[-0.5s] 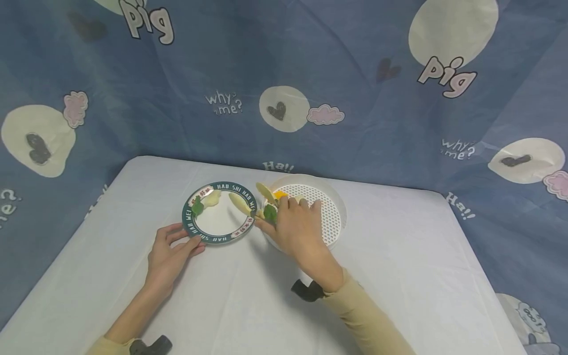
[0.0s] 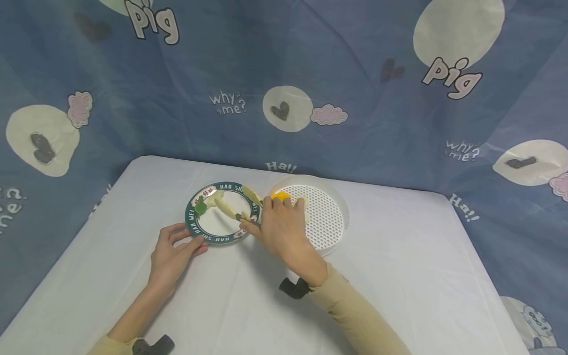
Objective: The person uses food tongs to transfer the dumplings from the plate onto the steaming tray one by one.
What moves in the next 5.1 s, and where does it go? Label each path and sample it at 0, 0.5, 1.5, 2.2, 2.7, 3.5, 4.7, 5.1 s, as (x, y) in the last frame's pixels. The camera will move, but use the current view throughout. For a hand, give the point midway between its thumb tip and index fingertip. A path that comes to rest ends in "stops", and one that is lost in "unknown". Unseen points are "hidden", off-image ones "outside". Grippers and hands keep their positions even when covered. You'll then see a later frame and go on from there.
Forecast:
yellow-tipped food tongs: (244, 209) (236, 208) (233, 208) (244, 208) (259, 203) (296, 196) (303, 199) (287, 202)
pale white dumpling: (214, 198) (214, 198) (223, 200) (235, 200) (250, 196) (288, 188) (291, 203) (291, 203)
right hand: (247, 218) (237, 215) (233, 214) (243, 214) (259, 209) (295, 207) (303, 211) (292, 212)

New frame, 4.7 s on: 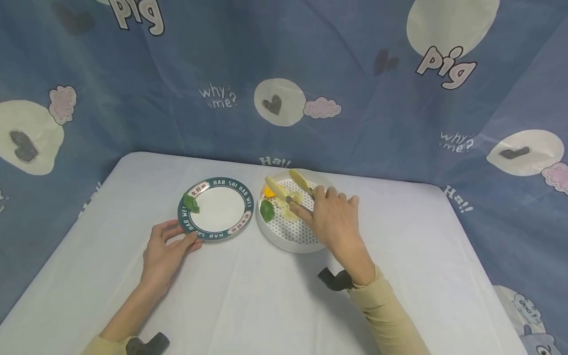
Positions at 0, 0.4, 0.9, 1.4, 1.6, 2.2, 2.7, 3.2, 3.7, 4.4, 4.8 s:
yellow-tipped food tongs: (296, 194) (280, 197) (255, 203) (224, 210) (218, 212) (211, 212) (208, 213) (208, 213) (212, 214) (227, 212) (233, 210)
green dumpling: (191, 203) (191, 203) (191, 203) (191, 203) (191, 203) (191, 203) (197, 202) (197, 201) (199, 203) (216, 201) (221, 198)
right hand: (296, 207) (285, 208) (261, 215) (229, 219) (222, 219) (213, 218) (211, 221) (212, 221) (216, 224) (230, 219) (235, 219)

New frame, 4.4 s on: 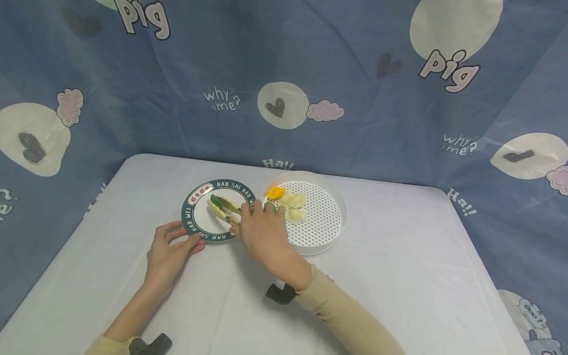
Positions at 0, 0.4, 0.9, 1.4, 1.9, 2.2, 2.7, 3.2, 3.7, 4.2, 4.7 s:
yellow-tipped food tongs: (230, 214) (236, 211) (253, 202) (282, 193) (306, 187) (308, 188) (308, 185) (304, 188) (299, 189) (267, 198) (247, 208)
green dumpling: (219, 202) (225, 200) (241, 191) (272, 180) (295, 173) (298, 174) (298, 176) (308, 186) stops
right hand: (233, 220) (238, 220) (255, 212) (281, 203) (304, 198) (306, 199) (308, 198) (304, 201) (299, 199) (270, 201) (248, 213)

